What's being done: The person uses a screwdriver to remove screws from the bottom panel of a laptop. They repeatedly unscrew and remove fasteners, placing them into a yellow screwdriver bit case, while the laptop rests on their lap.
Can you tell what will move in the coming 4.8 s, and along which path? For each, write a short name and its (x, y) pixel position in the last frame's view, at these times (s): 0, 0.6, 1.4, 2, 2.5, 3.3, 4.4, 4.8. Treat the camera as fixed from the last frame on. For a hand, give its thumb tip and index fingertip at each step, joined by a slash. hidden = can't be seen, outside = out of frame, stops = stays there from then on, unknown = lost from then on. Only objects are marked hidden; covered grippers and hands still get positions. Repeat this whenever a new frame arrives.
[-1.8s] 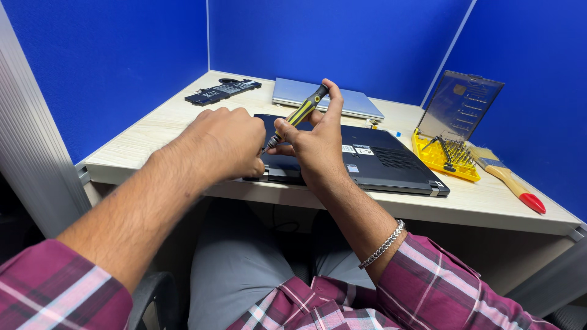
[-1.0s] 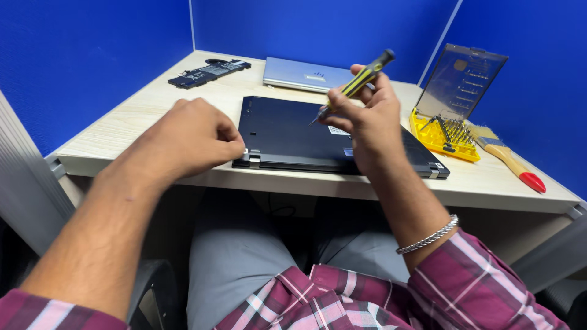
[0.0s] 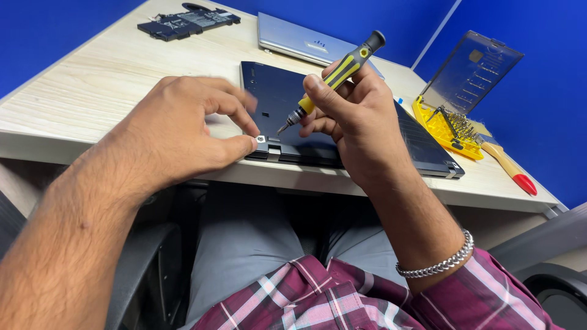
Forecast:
yellow and black screwdriver: (334, 80) (347, 74) (387, 123) (342, 97) (340, 93) (346, 92) (349, 94) (356, 97)
black laptop: (338, 121) (339, 126) (347, 124) (353, 124) stops
left hand: (254, 142)/(255, 133) (263, 171)/(255, 123) (280, 159)/(274, 160) (278, 167)/(263, 159) (266, 165)/(265, 155) (270, 162)/(249, 165) (281, 144)/(275, 141) (277, 148)/(282, 143)
right hand: (312, 81)/(320, 76) (329, 71)/(332, 74) (381, 117)/(376, 114) (327, 91)/(326, 99) (328, 83)/(325, 101) (336, 83)/(329, 97) (330, 88)/(331, 91) (346, 85)/(341, 91)

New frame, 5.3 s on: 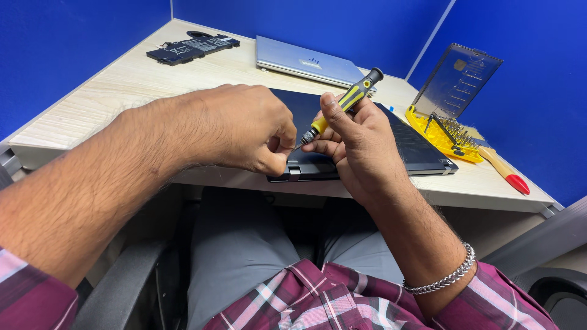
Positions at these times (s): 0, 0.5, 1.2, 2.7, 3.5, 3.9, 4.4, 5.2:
left hand: (272, 168)/(267, 164) (272, 160)/(266, 155) (270, 157)/(262, 159) (272, 156)/(265, 156) (272, 156)/(264, 160) (273, 157)/(264, 160) (276, 156)/(272, 151) (277, 158)/(274, 153)
right hand: (331, 97)/(327, 103) (322, 104)/(320, 107) (314, 109)/(318, 108) stops

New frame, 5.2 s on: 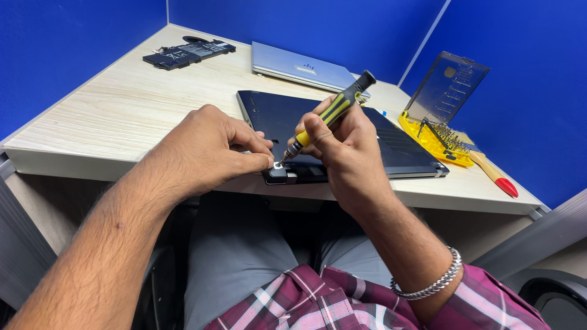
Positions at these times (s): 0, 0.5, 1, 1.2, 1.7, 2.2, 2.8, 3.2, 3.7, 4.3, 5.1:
yellow and black screwdriver: (330, 114) (315, 104) (298, 97) (300, 96) (295, 97) (302, 95) (298, 93) (317, 100) (302, 96) (314, 97) (306, 97)
left hand: (272, 164)/(269, 158) (283, 146)/(284, 150) (287, 141)/(293, 147) (294, 143)/(300, 146) (284, 133)/(298, 130) (300, 151)/(290, 126) (295, 143)/(301, 125) (300, 152)/(302, 128) (298, 159)/(297, 126) (296, 157)/(283, 135) (292, 128)/(298, 121)
right hand: (311, 118)/(314, 117) (303, 119)/(308, 85) (300, 120)/(287, 62) (302, 119)/(285, 71) (302, 96)/(309, 61) (296, 95)/(299, 60) (298, 93)/(297, 61) (296, 94)/(300, 84) (306, 90)/(300, 69) (301, 92)/(302, 69) (303, 91)/(306, 72)

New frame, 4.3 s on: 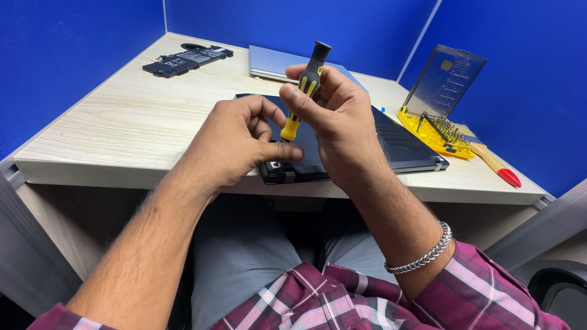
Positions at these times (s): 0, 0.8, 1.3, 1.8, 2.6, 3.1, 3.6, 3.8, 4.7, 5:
left hand: (290, 158)/(277, 136) (282, 130)/(289, 122) (283, 127)/(290, 120) (280, 132)/(287, 123) (282, 144)/(288, 125) (283, 143)/(289, 125) (284, 145)/(289, 127) (280, 150)/(289, 127) (275, 143)/(281, 109) (285, 158)/(280, 109)
right hand: (289, 93)/(290, 70) (290, 92)/(294, 73) (290, 92)/(296, 73) (286, 93)/(292, 73) (285, 97)/(290, 75) (286, 95)/(289, 73) (285, 95)/(288, 73) (285, 97)/(287, 71) (282, 114)/(285, 81) (280, 115)/(284, 76)

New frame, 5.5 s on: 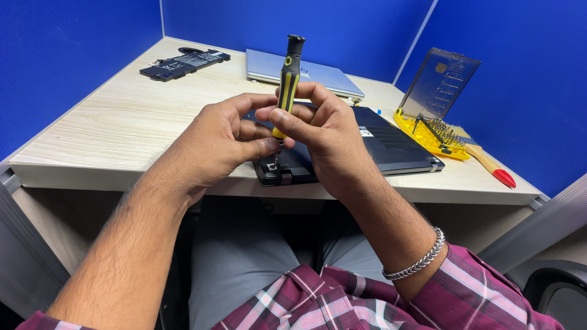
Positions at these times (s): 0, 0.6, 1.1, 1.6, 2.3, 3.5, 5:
yellow and black screwdriver: (285, 95) (288, 97) (287, 97) (288, 96) (334, 80) (307, 87) (305, 124)
left hand: (277, 145)/(276, 101) (276, 143)/(278, 100) (275, 145)/(278, 101) (276, 145)/(279, 101) (272, 184)/(263, 150) (265, 179)/(261, 173) (257, 159)/(258, 158)
right hand: (277, 115)/(279, 94) (278, 116)/(279, 96) (278, 116)/(279, 97) (278, 116)/(279, 96) (333, 82)/(327, 79) outside/(331, 58) (298, 108)/(283, 100)

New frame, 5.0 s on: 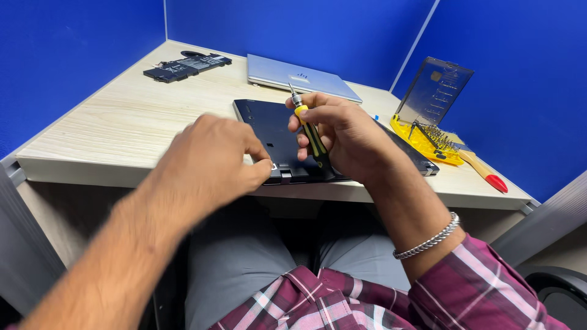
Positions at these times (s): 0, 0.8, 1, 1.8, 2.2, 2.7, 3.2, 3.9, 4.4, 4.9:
left hand: (263, 162)/(263, 160) (264, 167)/(252, 169) (264, 167)/(243, 173) (274, 180)/(237, 173) (278, 180)/(238, 172) (279, 176)/(243, 170) (279, 178)/(252, 162) (273, 176)/(240, 171) (291, 146)/(251, 137) (272, 166)/(273, 159)
right hand: (303, 114)/(288, 106) (304, 117)/(291, 107) (304, 116)/(292, 107) (306, 117)/(294, 109) stops

